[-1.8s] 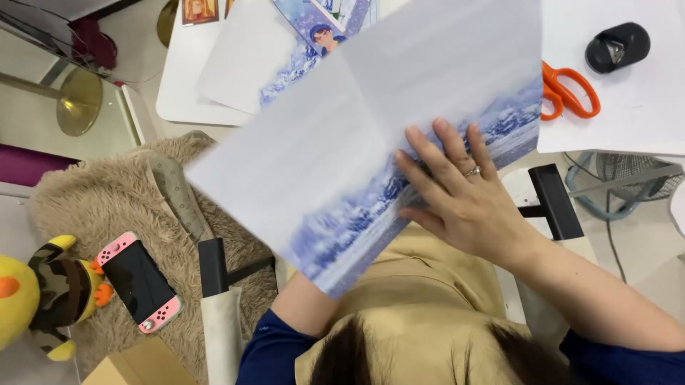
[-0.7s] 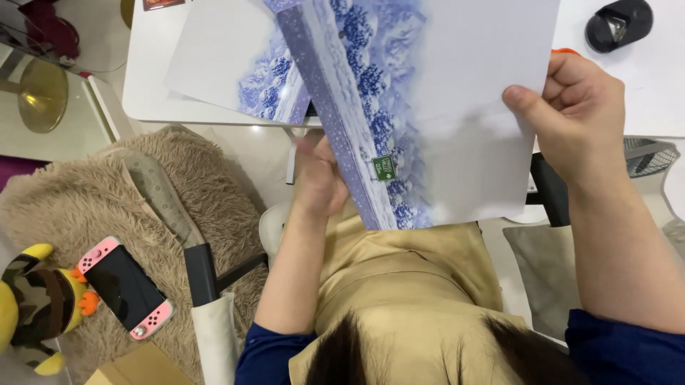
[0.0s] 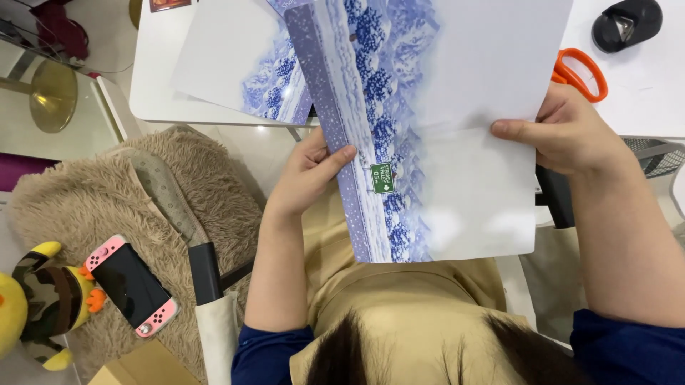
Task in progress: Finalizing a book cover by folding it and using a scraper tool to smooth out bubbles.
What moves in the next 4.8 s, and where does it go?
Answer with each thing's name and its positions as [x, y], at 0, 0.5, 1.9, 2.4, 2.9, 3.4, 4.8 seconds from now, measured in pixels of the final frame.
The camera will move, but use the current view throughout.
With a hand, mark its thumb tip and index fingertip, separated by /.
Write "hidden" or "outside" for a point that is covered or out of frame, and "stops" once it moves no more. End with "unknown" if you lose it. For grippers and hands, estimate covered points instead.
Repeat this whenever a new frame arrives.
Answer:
holographic Stardew Valley book cover: [433, 130] [435, 134] [440, 135] [439, 137] [426, 128] [427, 132] [411, 126]
left hand: [352, 151]/[360, 125] [350, 154]/[360, 139] [330, 154]/[341, 115] [349, 161]/[359, 139] [339, 143]/[340, 151] [326, 137]/[337, 157] [371, 162]/[374, 149]
right hand: [499, 128]/[486, 109] [496, 130]/[486, 109] [510, 127]/[498, 104] [508, 132]/[488, 114] [529, 91]/[528, 119] [506, 109]/[498, 91] [422, 141]/[431, 90]

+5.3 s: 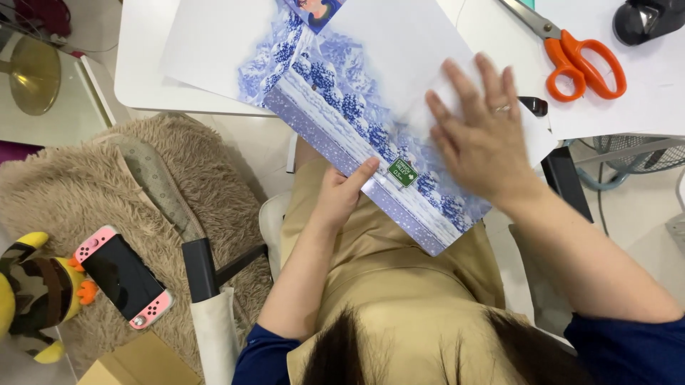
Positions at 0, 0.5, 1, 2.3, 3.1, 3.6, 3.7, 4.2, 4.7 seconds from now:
holographic Stardew Valley book cover: [412, 120] [425, 151] [427, 152] [441, 183] [440, 143] [443, 143] [441, 150] [436, 152] [435, 161]
left hand: [374, 162]/[378, 149] [362, 182]/[368, 154] [353, 180]/[365, 161] [354, 184]/[356, 190] [352, 162]/[355, 142] [338, 161]/[347, 157] [351, 172]/[356, 154] [342, 173]/[351, 148] [337, 179]/[350, 162]
right hand: [424, 132]/[418, 94] [485, 130]/[495, 91] [502, 144]/[490, 118] [500, 151]/[482, 140] [514, 132]/[500, 101] [515, 136]/[503, 104] [515, 139]/[505, 112] [516, 150]/[499, 125] [519, 156]/[510, 147]

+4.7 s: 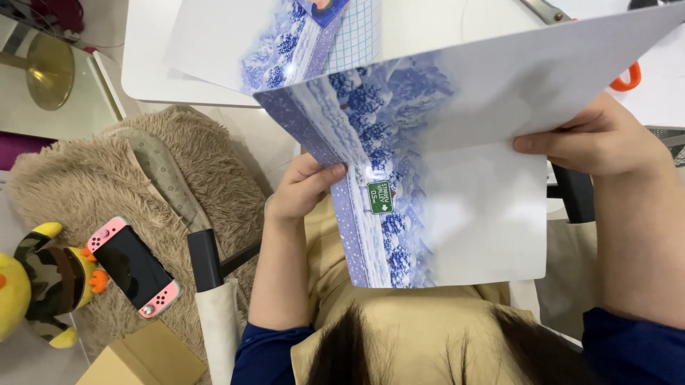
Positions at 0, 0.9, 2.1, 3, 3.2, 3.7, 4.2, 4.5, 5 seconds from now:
holographic Stardew Valley book cover: [439, 153] [446, 153] [445, 134] [446, 166] [446, 144] [450, 131] [453, 144] [449, 137] [448, 143]
left hand: [339, 171]/[353, 154] [354, 166]/[347, 174] [353, 157]/[364, 143] [246, 114]/[283, 121] [322, 153]/[330, 113] [345, 149]/[357, 120] [345, 164]/[350, 165] [347, 157]/[358, 140] [356, 156]/[357, 132]
right hand: [525, 149]/[517, 140] [532, 148]/[534, 147] [531, 130]/[514, 101] [521, 148]/[500, 125] [530, 133]/[514, 107] [536, 135]/[515, 112] [538, 136]/[549, 71] [534, 140]/[526, 117] [524, 142]/[519, 129]

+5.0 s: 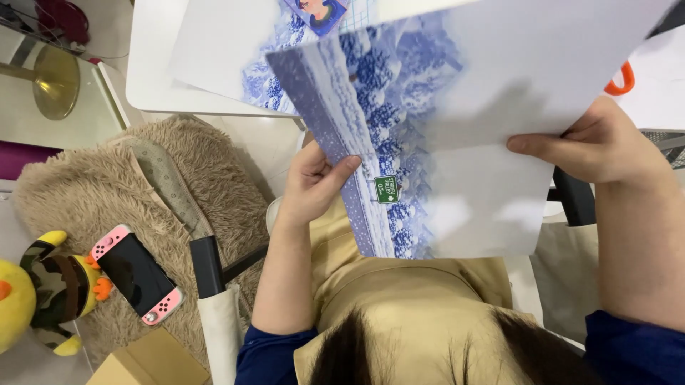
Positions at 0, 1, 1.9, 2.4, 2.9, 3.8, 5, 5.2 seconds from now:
holographic Stardew Valley book cover: [444, 148] [450, 148] [484, 186] [457, 143] [488, 231] [447, 153] [444, 212] [429, 209]
left hand: [355, 162]/[355, 139] [354, 166]/[354, 133] [354, 198]/[381, 204] [366, 189]/[380, 200] [318, 200]/[366, 155] [344, 159]/[348, 152] [432, 211]/[421, 179] [420, 211]/[397, 177]
right hand: [520, 146]/[515, 133] [522, 144]/[514, 132] [583, 121]/[573, 144] [562, 104]/[581, 77] [587, 134]/[563, 120] [516, 136]/[538, 136] [543, 153]/[492, 130] [473, 187]/[447, 155]

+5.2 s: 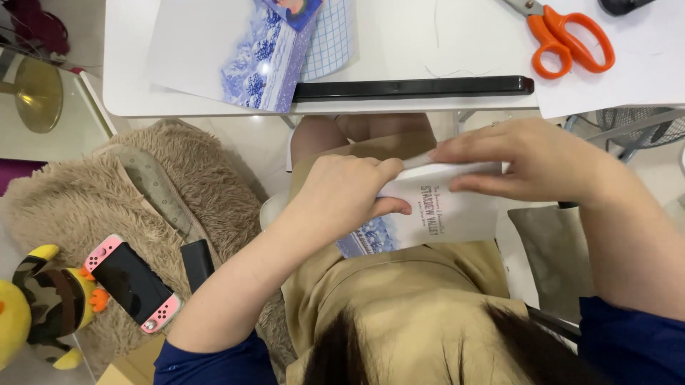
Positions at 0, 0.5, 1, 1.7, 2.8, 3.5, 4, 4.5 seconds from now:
holographic Stardew Valley book cover: [420, 211] [403, 242] [405, 243] [405, 235] [430, 198] [425, 167] [429, 167] [471, 114]
white sheet with snowy landscape print: [230, 30] [230, 30] [230, 30] [230, 30] [230, 30] [230, 8] [242, 23] [247, 26]
left hand: [411, 213]/[386, 179] [406, 204]/[397, 203] [409, 207]/[381, 221] [385, 203]/[369, 220] [344, 177]/[349, 180] [233, 96]/[240, 87] [247, 139]/[251, 129] [249, 143]/[254, 133]
right hand: [462, 187]/[434, 156] [426, 197]/[450, 208] [417, 206]/[426, 209] [453, 188]/[447, 187] [498, 142]/[485, 137] [524, 92]/[513, 90] [513, 82]/[504, 87] [541, 15]/[540, 42]

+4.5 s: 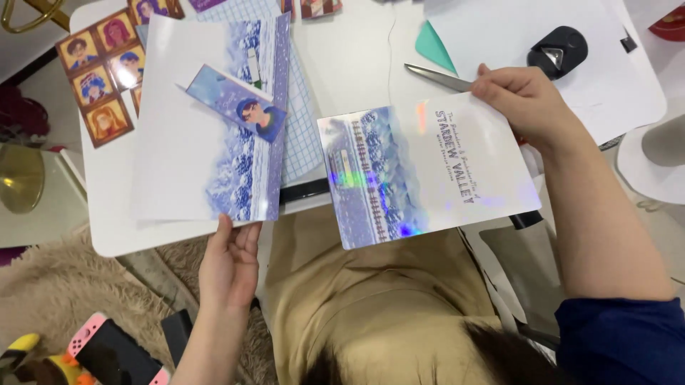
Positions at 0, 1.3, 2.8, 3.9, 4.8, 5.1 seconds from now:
holographic Stardew Valley book cover: [428, 169] [411, 273] [351, 203] [352, 197] [415, 364] [384, 354]
white sheet with snowy landscape print: [212, 120] [166, 196] stops
left hand: [225, 216]/[230, 204] [313, 281]/[283, 215] [263, 237]/[272, 237] [291, 245]/[276, 229] [295, 340]/[299, 311] outside
right hand: [473, 84]/[477, 105] [445, 162]/[433, 172] [419, 165]/[411, 165] [427, 152]/[416, 148] [468, 253]/[421, 239] [494, 302]/[454, 284]

